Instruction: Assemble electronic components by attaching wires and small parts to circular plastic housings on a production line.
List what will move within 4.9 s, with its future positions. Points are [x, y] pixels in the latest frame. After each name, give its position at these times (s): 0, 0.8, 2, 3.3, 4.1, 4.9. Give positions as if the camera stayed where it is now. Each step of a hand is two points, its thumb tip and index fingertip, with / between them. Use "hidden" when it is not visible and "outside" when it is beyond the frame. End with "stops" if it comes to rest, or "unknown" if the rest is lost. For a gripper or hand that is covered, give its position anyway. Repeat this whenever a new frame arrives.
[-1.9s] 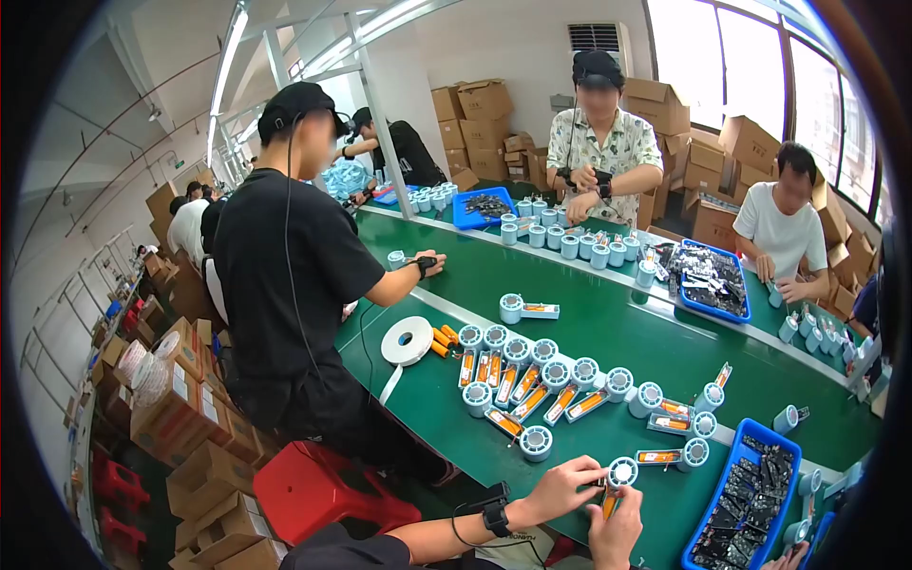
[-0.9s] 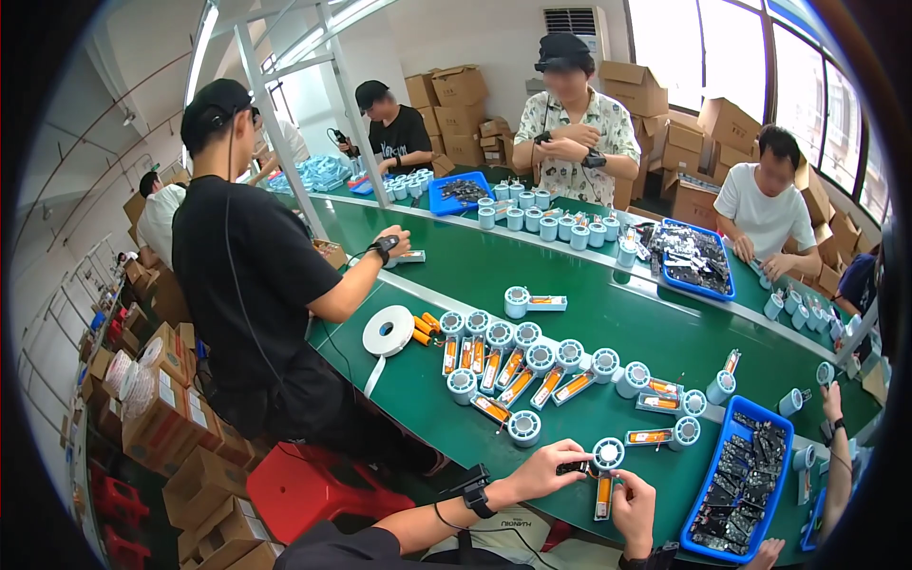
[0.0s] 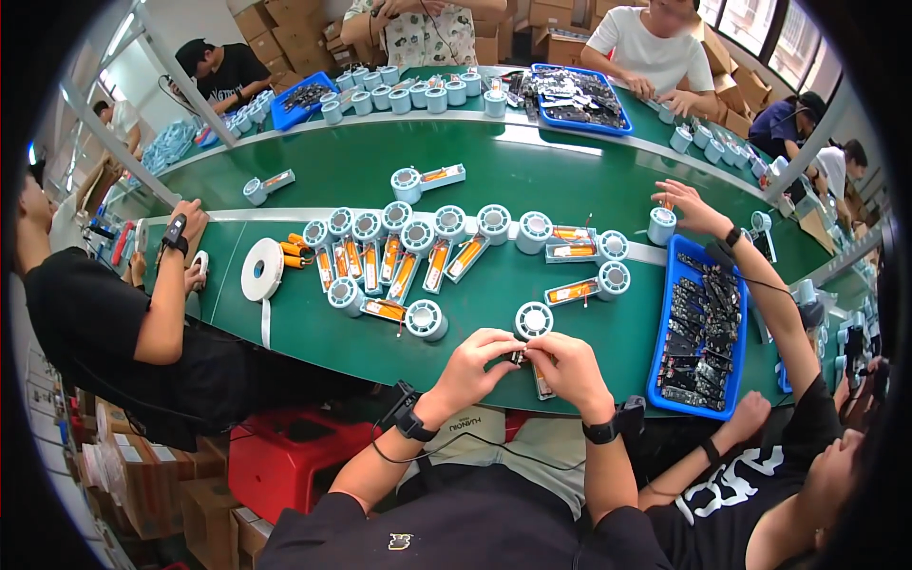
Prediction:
narrow black circuit board: [516, 358] [520, 361] [512, 324] [511, 314] [520, 319] [528, 320]
left hand: [514, 367]/[523, 344] [519, 371]/[527, 350] [520, 360]/[529, 346] [518, 355]/[526, 344] [527, 353]/[533, 344] [533, 357]/[533, 351]

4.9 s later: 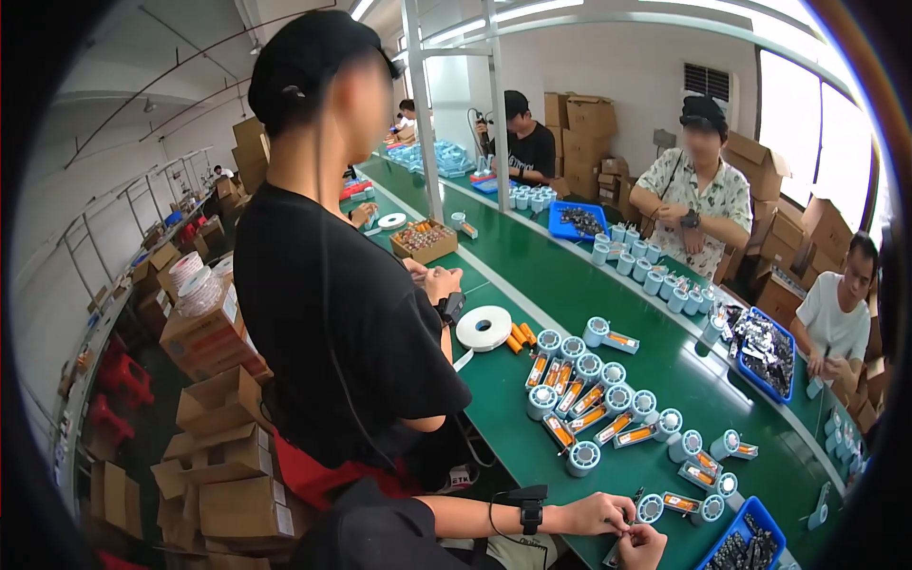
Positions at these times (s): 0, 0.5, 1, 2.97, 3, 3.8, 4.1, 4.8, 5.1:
light blue fan housing with orange battery: [647, 512] [641, 516] [643, 515] [647, 516] [646, 517] [638, 513] [637, 518] [626, 543] [626, 546]
narrow black circuit board: [636, 504] [625, 501] [622, 501] [637, 496] [635, 495] [591, 548] [608, 558] [633, 555] [632, 557]
left hand: [618, 532]/[621, 528] [616, 532]/[622, 526] [609, 528]/[618, 523] [619, 523]/[627, 519] [619, 524]/[628, 520] [620, 536]/[622, 530] [621, 530]/[627, 524] [628, 541]/[640, 537] [631, 542]/[637, 539]
right hand: [624, 533]/[627, 528] [628, 534]/[630, 529] [620, 535]/[623, 524] [622, 533]/[635, 519] [622, 532]/[635, 518] [622, 548]/[625, 552] [614, 560]/[617, 563] [651, 542]/[635, 545] [633, 543]/[619, 554]

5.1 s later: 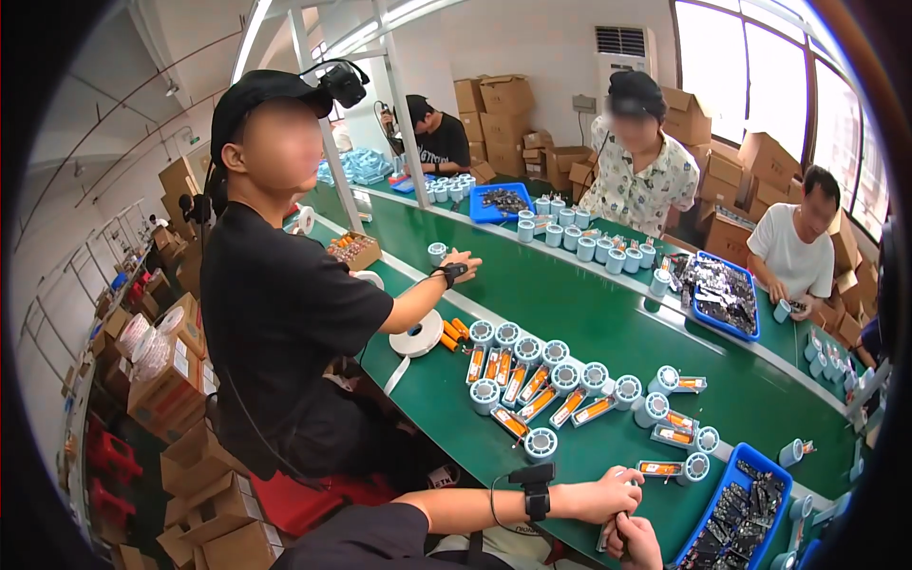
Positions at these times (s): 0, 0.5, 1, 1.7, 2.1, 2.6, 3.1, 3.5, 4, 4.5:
light blue fan housing with orange battery: [613, 520] [612, 517] [595, 516] [598, 506] [629, 506] [622, 498] [615, 504] [617, 508] [639, 385] [600, 340]
narrow black circuit board: [621, 530] [638, 520] [612, 511] [613, 513] [631, 530] [625, 520] [616, 520] [617, 533] [651, 390] [618, 339]
left hand: [617, 514]/[623, 510] [617, 519]/[618, 513] [599, 511]/[600, 509] [599, 503]/[610, 501] [611, 520]/[627, 510] [608, 513]/[611, 508] [602, 518]/[601, 511] [605, 516]/[605, 510] [628, 380]/[630, 383] [596, 332]/[591, 324]
right hand: [618, 516]/[607, 529] [633, 525]/[645, 519] [606, 517]/[608, 510] [607, 517]/[612, 508] [625, 538]/[635, 523] [622, 527]/[632, 514] [611, 535]/[625, 519] [620, 542]/[624, 523] [627, 542]/[621, 540] [623, 538]/[622, 534]

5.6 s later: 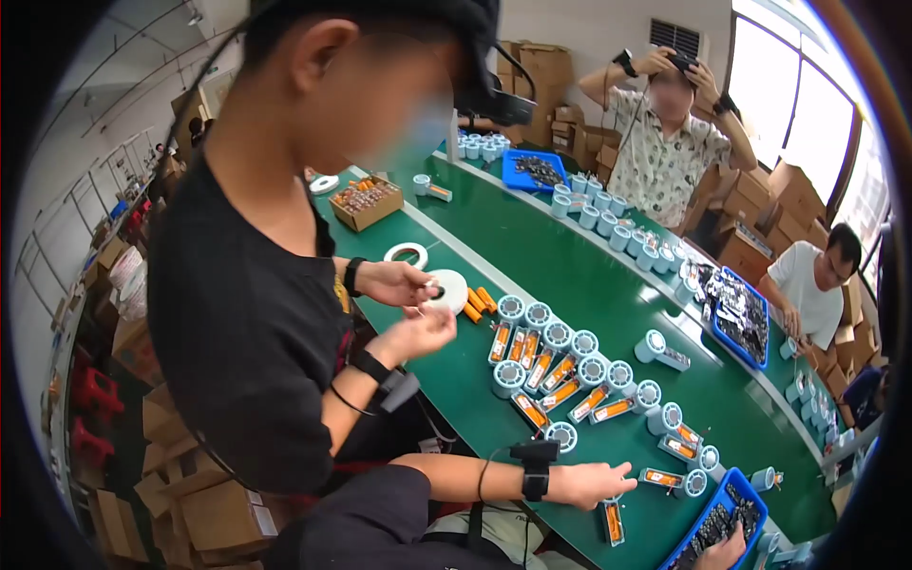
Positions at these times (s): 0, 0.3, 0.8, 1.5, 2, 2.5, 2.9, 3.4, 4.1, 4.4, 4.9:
light blue fan housing with orange battery: [610, 510] [607, 505] [614, 493] [613, 488] [613, 485] [616, 483] [614, 484] [615, 482] [615, 482] [618, 482] [612, 491]
narrow black circuit board: hidden hidden [721, 522] [562, 489] [575, 496] [586, 485] [584, 488] stops
left hand: [592, 501]/[621, 491] [610, 492]/[634, 488] [573, 510]/[617, 491] [545, 499]/[538, 491] [579, 504]/[588, 490] [585, 487]/[597, 478] [587, 493]/[597, 483] [584, 491]/[595, 481] [585, 491]/[594, 488] [583, 499]/[588, 496] [575, 499]/[585, 495]
right hand: [725, 532]/[734, 524] [716, 532]/[724, 526] [718, 534]/[722, 526] [588, 516]/[591, 507] [589, 500]/[592, 500] [593, 493]/[596, 490] [592, 494]/[595, 491] [590, 491]/[594, 491] [589, 494]/[595, 496] [590, 491]/[609, 481] [604, 498]/[609, 498]

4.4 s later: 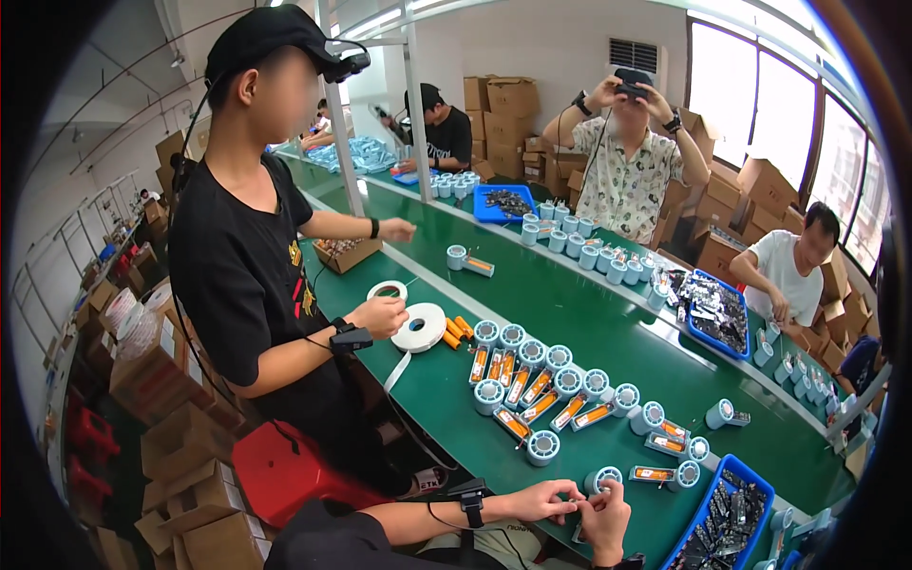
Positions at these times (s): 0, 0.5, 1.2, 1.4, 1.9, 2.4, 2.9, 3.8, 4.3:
left hand: [573, 506]/[578, 503] [564, 506]/[573, 501] [566, 502]/[572, 494] [570, 502]/[576, 495] [570, 506]/[590, 491] [572, 500]/[589, 483] [567, 507]/[583, 489] [576, 501]/[589, 489] [576, 498]/[590, 486]
right hand: [579, 498]/[597, 486] [593, 503]/[599, 502] [583, 520]/[578, 506] [581, 526]/[579, 524] [585, 501]/[589, 495] [586, 497]/[584, 492] [582, 500]/[584, 495] stops

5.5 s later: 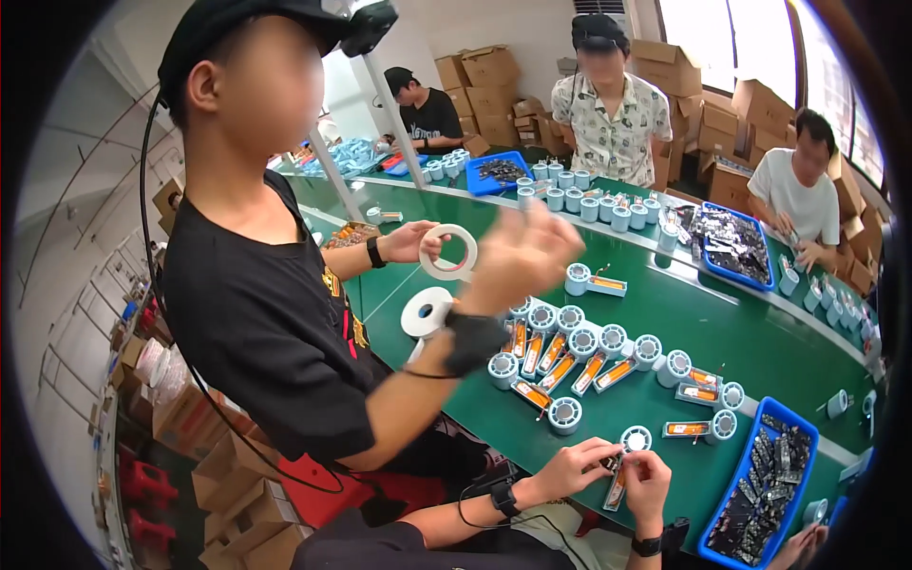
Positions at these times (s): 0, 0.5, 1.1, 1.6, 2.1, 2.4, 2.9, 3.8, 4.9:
light blue fan housing with orange battery: [633, 449] [627, 441] [630, 446] [631, 444] [632, 453] [631, 446] [634, 448] [624, 472] [628, 461]
narrow black circuit board: [613, 460] [607, 441] [610, 431] [610, 428] [608, 436] [606, 429] [612, 482] hidden [639, 482]
left hand: [607, 470]/[621, 450] [608, 463]/[616, 450] [609, 466]/[618, 453] [609, 465]/[618, 453] [610, 469]/[610, 464] [611, 464]/[612, 458] [614, 468]/[609, 459] [631, 473]/[638, 463] [618, 463]/[622, 463]
right hand: [627, 460]/[628, 458] [622, 460]/[625, 452] [618, 466]/[622, 456] [621, 463]/[636, 437] [618, 481]/[636, 448] [618, 480]/[636, 445] [611, 494]/[611, 483] [632, 479]/[645, 484] [633, 483]/[640, 463]

